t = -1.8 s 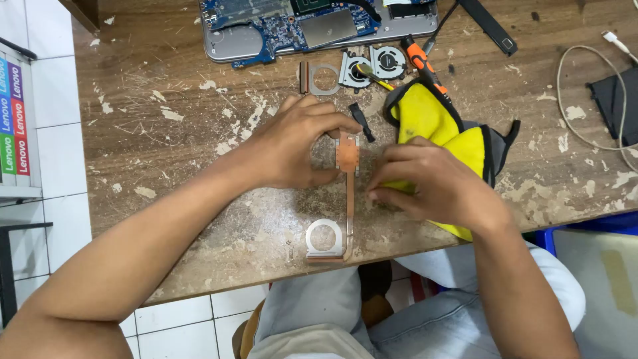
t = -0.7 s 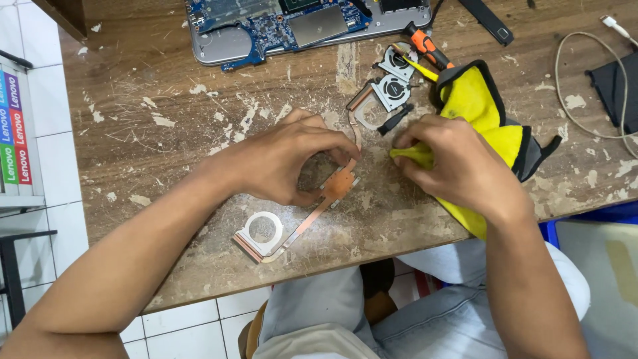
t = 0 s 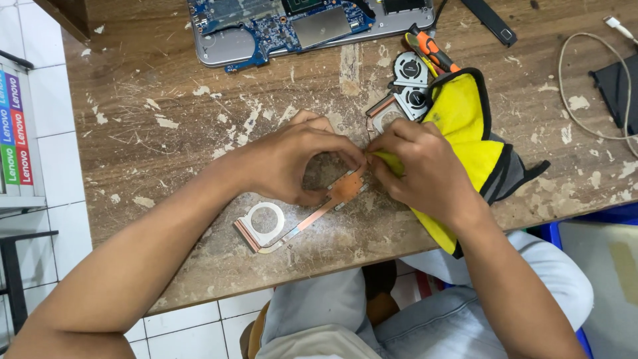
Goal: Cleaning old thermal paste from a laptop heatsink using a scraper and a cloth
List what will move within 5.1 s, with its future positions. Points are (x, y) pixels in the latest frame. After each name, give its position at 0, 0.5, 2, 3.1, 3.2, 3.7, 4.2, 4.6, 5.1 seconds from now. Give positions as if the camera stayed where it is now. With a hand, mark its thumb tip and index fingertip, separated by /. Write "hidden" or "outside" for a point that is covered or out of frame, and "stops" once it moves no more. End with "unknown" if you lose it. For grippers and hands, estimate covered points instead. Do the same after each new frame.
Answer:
left hand: (318, 200)/(357, 167) (320, 199)/(354, 171) (318, 202)/(348, 172) (327, 206)/(349, 170) (326, 207)/(350, 170) (328, 208)/(348, 172) (326, 209)/(346, 175) (326, 206)/(343, 176) (324, 206)/(342, 184)
right hand: (374, 162)/(372, 155) (373, 158)/(371, 150) (386, 147)/(382, 144) (365, 181)/(365, 176) (367, 180)/(367, 174) (365, 180)/(366, 174) (370, 174)/(371, 172) (378, 162)/(375, 160) (377, 173)/(371, 166)

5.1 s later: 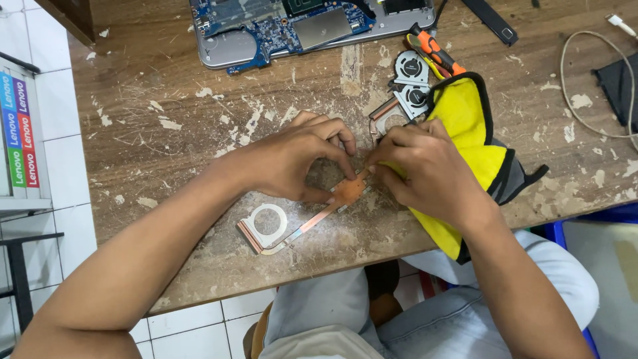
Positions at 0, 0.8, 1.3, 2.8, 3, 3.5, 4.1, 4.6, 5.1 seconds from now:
yellow and grey cloth: (474, 156) (477, 154) (477, 153) (475, 143) (477, 141) (480, 143) (481, 143) (480, 142) (475, 145)
right hand: (379, 173)/(373, 166) (383, 166)/(378, 160) (383, 164)/(381, 162) (392, 166)/(387, 171) (393, 155)/(393, 162) (385, 158)/(387, 161) (385, 158)/(387, 160) (390, 160)/(390, 162) (387, 163)/(381, 164)

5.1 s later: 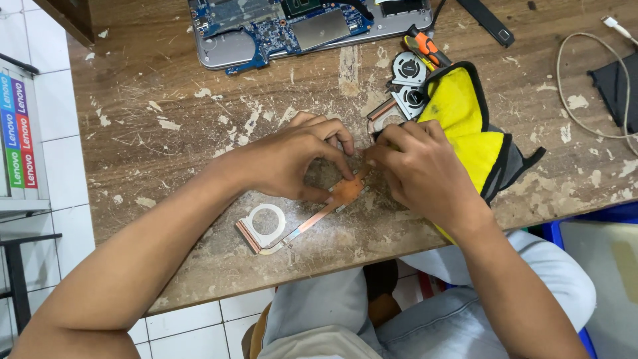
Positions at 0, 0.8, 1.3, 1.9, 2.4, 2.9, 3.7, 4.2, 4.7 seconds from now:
copper laptop heatsink: (346, 190) (347, 192) (346, 191) (345, 192) (345, 191) (346, 192) (345, 193) (345, 192) (348, 178)
yellow and grey cloth: (472, 145) (466, 148) (464, 150) (459, 152) (466, 154) (465, 154) (464, 155) (468, 156) (473, 158)
left hand: (323, 204)/(342, 183) (326, 207)/(343, 185) (325, 208)/(340, 184) (324, 207)/(339, 186) (324, 207)/(338, 187) (323, 208)/(337, 186) (322, 205)/(335, 186) (322, 204)/(337, 184) (324, 185)/(352, 168)
right hand: (384, 162)/(379, 164) (377, 173)/(370, 172) (372, 174)/(369, 174) (371, 176)/(366, 174) (381, 165)/(376, 166) (375, 162)/(372, 168) (370, 164)/(369, 164) (375, 158)/(372, 156) (382, 148)/(379, 143)

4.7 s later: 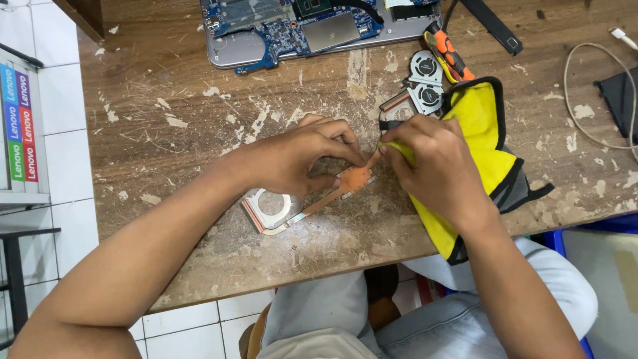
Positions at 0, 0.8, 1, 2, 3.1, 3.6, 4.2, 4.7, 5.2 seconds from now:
yellow and grey cloth: (480, 163) (476, 163) (480, 162) (470, 161) (460, 160) (460, 163) (443, 167) (445, 169) (455, 172)
yellow-handled tool: (447, 70) (442, 87) stops
left hand: (331, 185)/(358, 169) (328, 184)/(357, 167) (327, 183)/(356, 169) (327, 184)/(352, 168) (328, 185)/(344, 175) (327, 185)/(351, 156) (326, 187)/(353, 150) (328, 190)/(353, 161) (329, 189)/(358, 161)
right hand: (389, 150)/(386, 145) (381, 156)/(380, 152) (388, 148)/(389, 146) (377, 168)/(373, 160) (376, 178)/(369, 175) (377, 168)/(370, 170) (357, 175)/(353, 180) (360, 172)/(352, 175) (363, 168)/(366, 171)

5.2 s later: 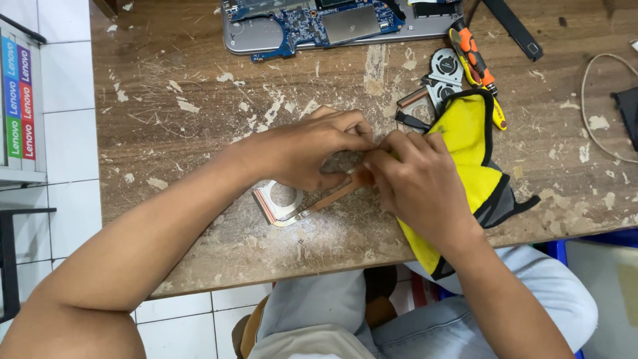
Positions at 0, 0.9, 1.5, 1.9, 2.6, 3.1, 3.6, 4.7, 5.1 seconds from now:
yellow and grey cloth: (468, 174) (457, 173) (460, 180) (457, 181) (460, 176) (474, 178) (483, 178) (482, 175) (481, 173)
right hand: (374, 164)/(376, 168) (358, 181)/(358, 177) (369, 170)/(365, 167) (364, 170)/(366, 171) (370, 169)/(368, 174) (387, 167)/(384, 166) (394, 163)/(393, 161) (399, 171)/(378, 167) (404, 170)/(379, 167)

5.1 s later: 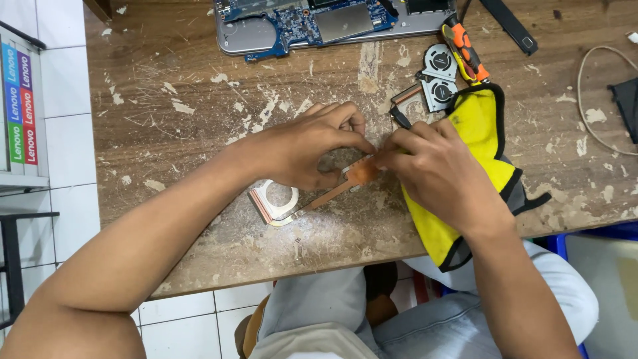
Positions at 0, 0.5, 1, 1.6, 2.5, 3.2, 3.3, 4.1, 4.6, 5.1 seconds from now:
yellow and grey cloth: (477, 170) (452, 168) (450, 169) (451, 169) (452, 171) (457, 171) (456, 171) (459, 173) (464, 173) (468, 174)
left hand: (331, 181)/(373, 154) (344, 187)/(358, 166) (342, 188)/(355, 165) (342, 187)/(357, 166) (338, 190)/(358, 164) (339, 192)/(355, 171) (339, 190)/(353, 170) (335, 188)/(362, 165) (335, 187)/(375, 153) (334, 182)/(379, 153)
right hand: (401, 168)/(376, 165) (377, 179)/(359, 178) (368, 180)/(353, 177) (370, 180)/(353, 177) (362, 171)/(352, 171) (368, 189)/(359, 185) (364, 184)/(353, 181) (369, 186)/(357, 182) (368, 182)/(361, 182) (375, 179)/(366, 180)

